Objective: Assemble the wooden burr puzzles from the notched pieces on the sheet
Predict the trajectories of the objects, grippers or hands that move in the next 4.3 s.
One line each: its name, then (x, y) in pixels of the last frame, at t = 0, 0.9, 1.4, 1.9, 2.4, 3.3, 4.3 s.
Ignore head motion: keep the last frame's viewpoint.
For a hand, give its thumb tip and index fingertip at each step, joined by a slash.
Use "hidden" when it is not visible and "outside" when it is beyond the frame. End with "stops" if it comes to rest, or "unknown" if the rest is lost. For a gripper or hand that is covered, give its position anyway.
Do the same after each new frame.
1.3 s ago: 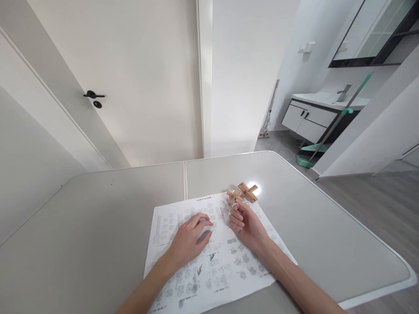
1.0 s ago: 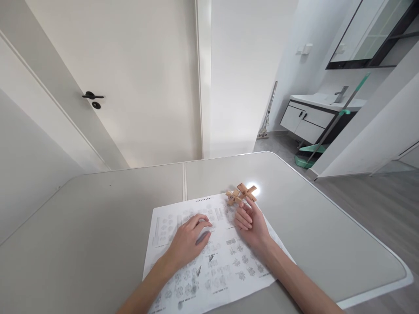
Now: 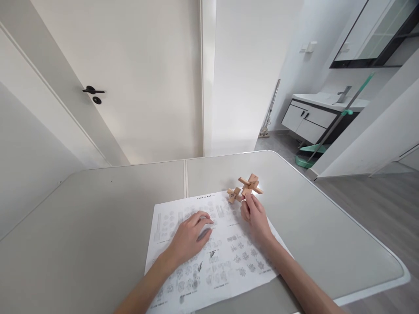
dark wooden slat with oval slot: (250, 185) (209, 226) (208, 219) (210, 222) (211, 223) (210, 213) (214, 211)
dark notched wooden slat: (251, 183) (205, 219) (207, 218) (209, 221) (210, 221) (208, 222) (171, 207)
dark notched wooden slat: (250, 185) (209, 223) (207, 219) (209, 222) (209, 222) (212, 215) (215, 210)
left hand: (208, 230)/(214, 226) (214, 243)/(207, 209) (215, 234)/(205, 206) (218, 240)/(207, 208) (217, 239)/(208, 208) (213, 231)/(213, 225) (178, 204)/(177, 206)
right hand: (247, 194)/(245, 204) (215, 234)/(221, 243) (220, 218)/(214, 214) (221, 218)/(216, 217) (222, 217)/(217, 218) (224, 212)/(221, 215) (229, 208)/(225, 211)

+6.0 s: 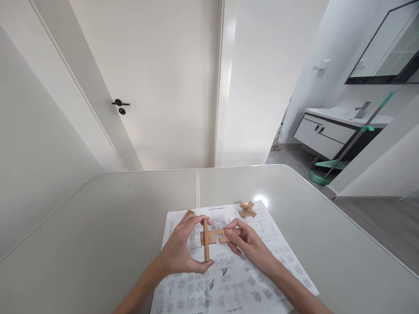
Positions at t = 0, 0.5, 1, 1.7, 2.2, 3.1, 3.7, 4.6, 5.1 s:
dark wooden slat with oval slot: (206, 240) (173, 228) (170, 225) (172, 224) (173, 231) (167, 227) stops
dark notched wooden slat: (186, 219) (186, 219) (186, 219) (186, 219) (182, 230) (176, 226) stops
dark notched wooden slat: (215, 236) (218, 220) (196, 233) (191, 228) (191, 230) (184, 225) stops
small pale notched wooden block: (247, 209) (247, 209) (247, 209) (247, 209) (247, 209) (247, 209) (246, 209) (220, 230) (219, 229)
small pale notched wooden block: (247, 209) (247, 209) (247, 209) (247, 209) (247, 209) (247, 209) (246, 209) (221, 232) (219, 231)
small pale notched wooden block: (247, 209) (247, 209) (247, 209) (247, 209) (247, 209) (247, 209) (246, 209) (221, 231) (220, 230)
left hand: (208, 262)/(210, 225) (178, 243)/(177, 212) (172, 242)/(176, 217) (176, 245)/(182, 215) (186, 248)/(188, 213) (179, 246)/(180, 214) (188, 237)/(188, 218) (229, 239)/(225, 219) (228, 241)/(225, 219)
right hand: (229, 229)/(228, 236) (226, 210)/(226, 219) (201, 216)/(202, 225) (191, 216)/(192, 218) (197, 228)/(195, 227) (248, 228)/(248, 230) (249, 212)/(251, 219) (227, 239)/(224, 247) (227, 238)/(224, 246)

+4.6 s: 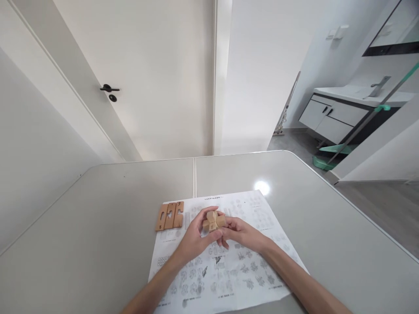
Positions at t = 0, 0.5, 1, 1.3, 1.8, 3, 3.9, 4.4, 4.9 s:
small pale notched wooden block: (213, 221) (213, 220) (212, 215) (214, 221) (217, 232) (215, 227) (211, 226) (202, 221) (192, 211)
small pale notched wooden block: (214, 222) (213, 222) (211, 217) (213, 221) (217, 232) (215, 228) (209, 228) (209, 226) (215, 217)
small pale notched wooden block: (214, 222) (213, 221) (212, 216) (213, 221) (216, 231) (215, 224) (212, 223) (210, 222) (218, 210)
left hand: (221, 230)/(218, 209) (220, 232)/(218, 210) (218, 223)/(211, 204) (223, 231)/(213, 205) (228, 250)/(224, 220) (217, 241)/(221, 214) (220, 233)/(216, 216) (211, 226)/(208, 210) (199, 216)/(193, 200)
right hand: (219, 230)/(217, 238) (219, 229)/(217, 236) (218, 223)/(215, 217) (222, 221)/(220, 222) (221, 244)/(221, 246) (216, 239)/(211, 243) (215, 231)/(212, 236) (214, 232)/(215, 239) (219, 219)/(215, 229)

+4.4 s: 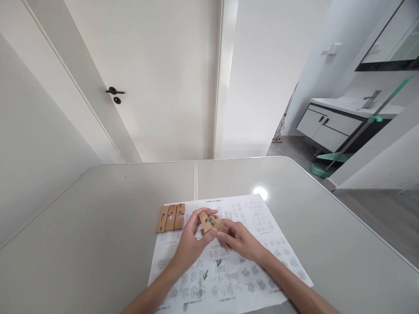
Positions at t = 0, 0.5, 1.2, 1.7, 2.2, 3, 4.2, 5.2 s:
small pale notched wooden block: (206, 222) (194, 213) (188, 218) (189, 215) (189, 212) hidden (183, 218) (178, 219)
small pale notched wooden block: (212, 227) (218, 218) (217, 219) (213, 220) (213, 223) (208, 219) (189, 219) (184, 220)
small pale notched wooden block: (213, 222) (221, 211) (219, 212) (216, 215) (219, 220) (222, 215) (194, 218) (189, 220)
left hand: (214, 227)/(211, 212) (201, 218)/(195, 201) (193, 215)/(198, 206) (210, 224)/(209, 227) (212, 228)/(212, 229) (207, 225)/(205, 227) (171, 215)/(174, 208) (179, 226)/(179, 212)
right hand: (217, 233)/(217, 241) (222, 221)/(217, 230) (221, 223)/(216, 229) (223, 222)/(214, 232) (224, 230)/(216, 233) (223, 223)/(223, 216) (197, 228)/(191, 215) (247, 256)/(238, 247)

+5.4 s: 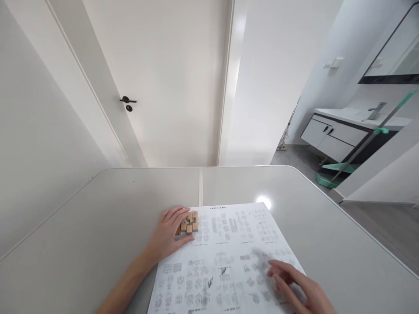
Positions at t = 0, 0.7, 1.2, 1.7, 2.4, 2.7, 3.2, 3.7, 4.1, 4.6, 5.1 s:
dark wooden slat with oval slot: (175, 221) (175, 221) (175, 221) (166, 227) (167, 225) (166, 222) (166, 225) (245, 246) (245, 247) (238, 244) (230, 232)
dark notched wooden slat: (179, 222) (179, 222) (179, 222) (171, 224) (172, 223) (169, 221) (169, 223) (246, 247) (249, 246) (243, 251) (243, 251)
dark notched wooden slat: (185, 221) (185, 221) (185, 221) (179, 222) (179, 221) (175, 218) (175, 221) (249, 248) (251, 247) (250, 247) (250, 251)
left hand: (192, 236)/(193, 215) (198, 232)/(201, 217) (186, 237)/(188, 210) (174, 237)/(173, 211) (178, 232)/(180, 210) (176, 227)/(175, 207) (175, 231)/(173, 209) (255, 274)/(251, 228) (250, 270)/(246, 224) (236, 268)/(236, 227) (225, 242)/(233, 227)
right hand: (276, 281)/(268, 271) (287, 283)/(280, 276) (288, 284)/(280, 277) (288, 287)/(281, 279) (287, 285)/(279, 277) (288, 283)/(280, 277) (288, 283)/(280, 276) (290, 279)/(281, 274) (290, 279)/(281, 274) (263, 268)/(255, 255) (252, 268)/(251, 255)

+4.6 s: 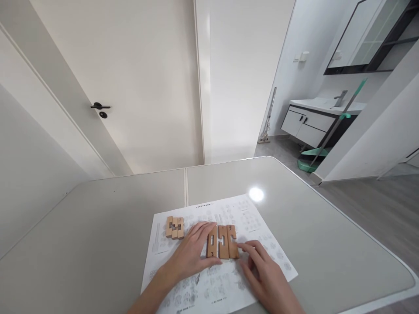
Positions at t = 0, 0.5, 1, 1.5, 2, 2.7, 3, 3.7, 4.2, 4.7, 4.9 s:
dark wooden slat with oval slot: (212, 242) (201, 233) (200, 230) (199, 230) (193, 228) (194, 227) (186, 224) (187, 234) (192, 232) stops
dark notched wooden slat: (232, 242) (233, 246) (236, 249) (245, 254) (221, 233) (213, 230) (210, 231) (209, 228) stops
left hand: (220, 264)/(218, 225) (208, 241)/(215, 225) (201, 237)/(214, 224) (203, 233)/(207, 225) (206, 229)/(210, 223) (204, 236)/(206, 218) (198, 231)/(201, 214) (203, 239)/(211, 222) (204, 239)/(211, 228) stops
right hand: (244, 260)/(237, 248) (236, 262)/(234, 250) (241, 267)/(237, 251) (243, 256)/(247, 251) (221, 236)/(225, 249) (210, 230)/(217, 242) (205, 236)/(210, 243) (206, 233)/(219, 247) (206, 234)/(218, 254) (206, 236)/(219, 256) (205, 236)/(217, 254)

